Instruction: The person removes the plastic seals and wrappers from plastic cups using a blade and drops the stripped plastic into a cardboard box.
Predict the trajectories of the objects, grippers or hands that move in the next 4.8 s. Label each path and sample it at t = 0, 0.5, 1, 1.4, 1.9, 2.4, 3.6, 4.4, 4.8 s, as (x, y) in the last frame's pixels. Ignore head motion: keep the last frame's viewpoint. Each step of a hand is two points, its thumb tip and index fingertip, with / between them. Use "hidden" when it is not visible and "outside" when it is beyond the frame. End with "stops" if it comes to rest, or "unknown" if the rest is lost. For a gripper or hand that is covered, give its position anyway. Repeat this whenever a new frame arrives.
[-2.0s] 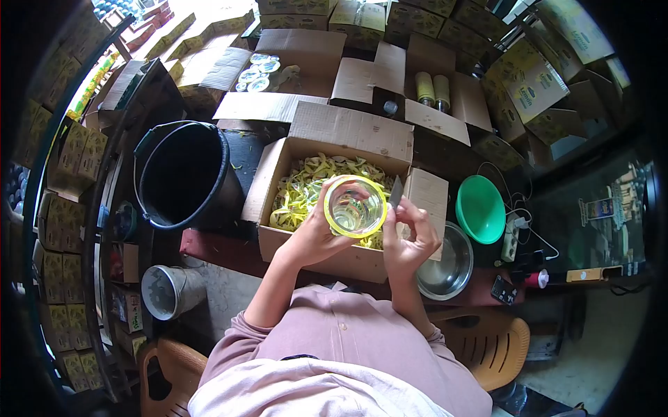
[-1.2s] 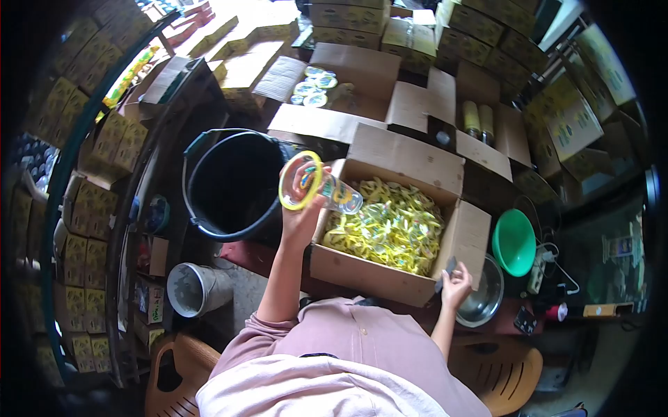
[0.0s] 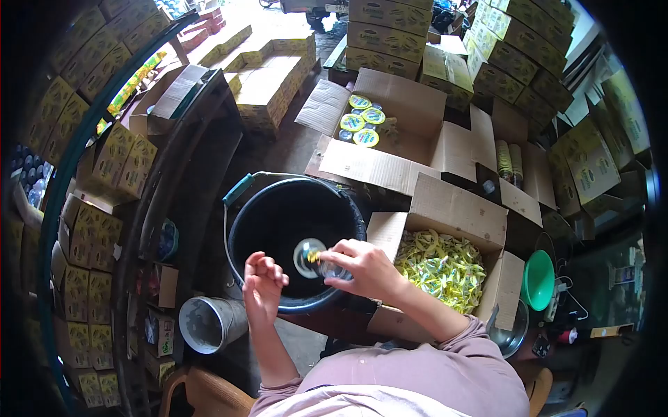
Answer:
clear plastic cup with yellow rim: (324, 262) (342, 251) (511, 183) (485, 190) stops
metal blade: (492, 318) (492, 318) (492, 318) (492, 318) (492, 318) (492, 318) (492, 318) (490, 312) (492, 301)
plastic cup with yellow lemon seal: hidden hidden hidden hidden hidden hidden (394, 305) (298, 260) (299, 262)
left hand: (248, 279)/(263, 252) (257, 253)/(254, 242) (268, 248)/(262, 238) (272, 247)/(266, 238) (284, 247)/(278, 239) (308, 262)/(296, 254) (397, 328)/(384, 288) (312, 262)/(294, 240) (319, 267)/(298, 247)
right hand: (331, 282)/(324, 259) (351, 274)/(350, 248) (513, 184)/(521, 176) (482, 191)/(490, 182) (481, 194)/(488, 184) (417, 148)/(424, 143) (397, 344)/(402, 309) (486, 323)/(491, 326) (485, 313)/(489, 308)

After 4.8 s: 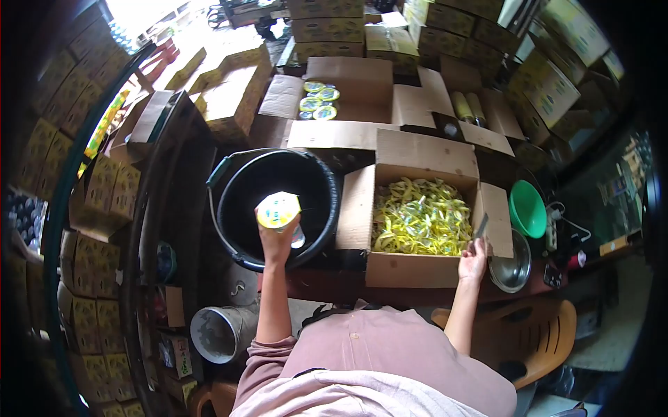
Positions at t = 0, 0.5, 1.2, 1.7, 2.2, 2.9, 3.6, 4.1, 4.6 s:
metal blade: (481, 227) (286, 202) (390, 184) (407, 198) (302, 198) (272, 208) (270, 208) (276, 208) (296, 192)
right hand: (477, 238)/(480, 235) (326, 206)/(310, 196) (391, 197)/(396, 181) (412, 209)/(407, 195) (340, 209)/(320, 192) (316, 214)/(285, 209) (318, 214)/(289, 209) (323, 212)/(297, 209) (348, 191)/(322, 188)

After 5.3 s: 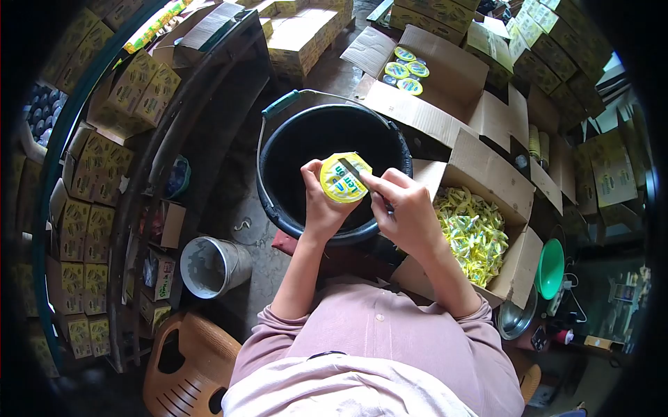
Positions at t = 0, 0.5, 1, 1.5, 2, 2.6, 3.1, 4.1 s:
metal blade: (353, 170) (350, 171) (354, 174) (355, 182) (395, 212) (468, 267) (490, 279) (509, 282)
plastic cup with yellow lemon seal: (345, 178) (348, 179) (349, 180) (350, 178) (355, 179) (330, 196) (325, 190) (327, 197)
left hand: (366, 193)/(326, 165) (367, 195)/(328, 165) (369, 195)/(330, 164) (371, 194)/(334, 163) (369, 190)/(337, 161) (349, 198)/(348, 168) (339, 197)/(351, 172) (344, 223)/(322, 206)
right hand: (378, 199)/(365, 176) (373, 201)/(361, 178) (369, 205)/(360, 184) (378, 208)/(367, 192) (417, 234)/(404, 214) (470, 286)/(476, 269) (488, 297)/(496, 282) (504, 299)/(515, 285)

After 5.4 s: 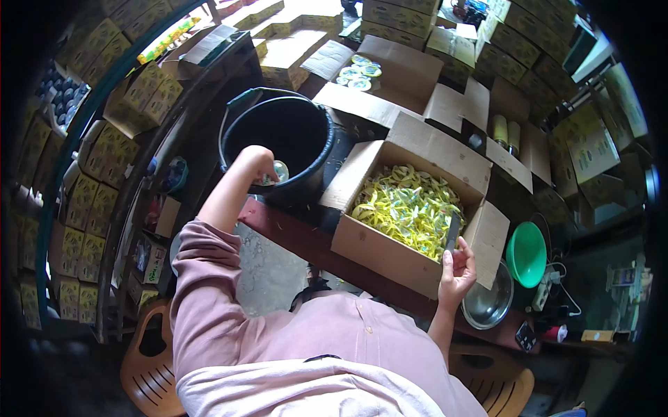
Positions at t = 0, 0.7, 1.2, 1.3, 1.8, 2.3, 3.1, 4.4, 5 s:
metal blade: (452, 234) (480, 238) (479, 190) (472, 182) (453, 182) (448, 189) (447, 194) (447, 194) (447, 182)
plastic cup with yellow lemon seal: (271, 173) (286, 128) (408, 167) (425, 171) (430, 182) (429, 187) (428, 210) (428, 209) (432, 190)
left hand: (278, 182)/(262, 177) (300, 121)/(291, 113) (402, 156)/(411, 146) (424, 186)/(424, 153) (430, 209)/(431, 164) (430, 213)/(432, 171) (416, 241)/(440, 225) (426, 234)/(444, 207) (436, 215)/(431, 169)
right hand: (448, 253)/(459, 239) (471, 249)/(478, 240) (474, 205)/(480, 196) (482, 197)/(484, 188) (470, 199)/(469, 184) (463, 202)/(461, 187) (455, 200)/(460, 179) (457, 197)/(463, 172) (463, 190)/(467, 164)

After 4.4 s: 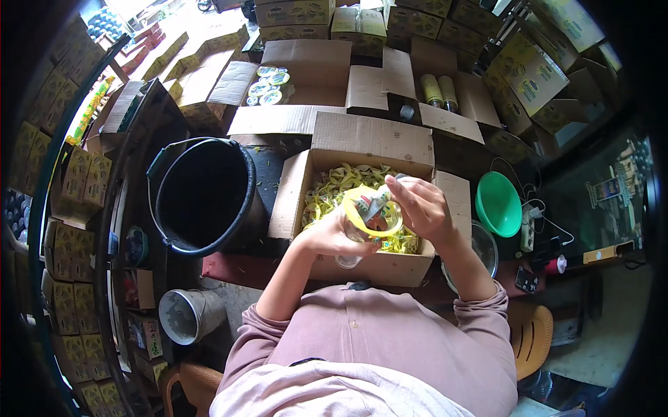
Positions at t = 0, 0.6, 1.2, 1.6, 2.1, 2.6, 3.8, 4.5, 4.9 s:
metal blade: (378, 204) (375, 189) (383, 188) (377, 190) (355, 197) (365, 185) (393, 182) (389, 178) (386, 180)
plastic cup with yellow lemon seal: (365, 222) (365, 198) (373, 200) (369, 226) (355, 221) (354, 232) (340, 194) (343, 194) (346, 187)
left hand: (370, 251)/(383, 213) (378, 223)/(356, 175) (378, 229)/(370, 184) (363, 246)/(391, 230) (326, 214)/(372, 230) (322, 222)/(376, 243) (366, 220)/(343, 172) (367, 225)/(341, 163) (366, 215)/(344, 163)
right hand: (392, 200)/(387, 175) (398, 188)/(390, 163) (397, 186)/(391, 158) (387, 191)/(384, 163) (371, 193)/(366, 182) (379, 180)/(374, 173) (387, 198)/(392, 187) (386, 194)/(390, 181) (383, 196)/(387, 180)

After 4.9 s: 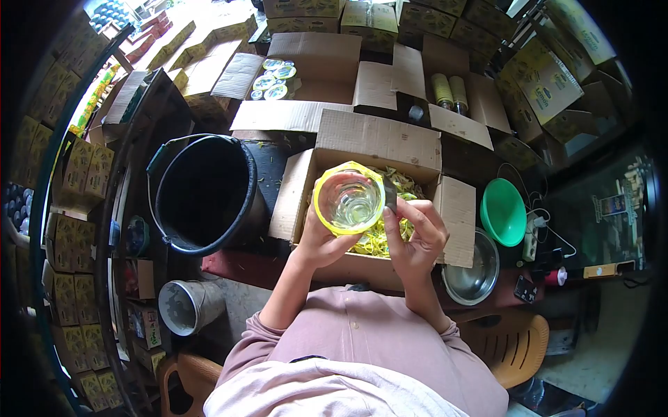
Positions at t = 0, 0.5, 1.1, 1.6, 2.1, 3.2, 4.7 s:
plastic cup with yellow lemon seal: (349, 200) (350, 200) (359, 216) (363, 213) (366, 213) (360, 211) (357, 212)
left hand: (368, 230)/(347, 174) (375, 228)/(350, 176) (369, 248)/(366, 192) (370, 245)/(365, 189) (371, 244)/(368, 191) (367, 241)/(364, 194) (371, 240)/(366, 196)

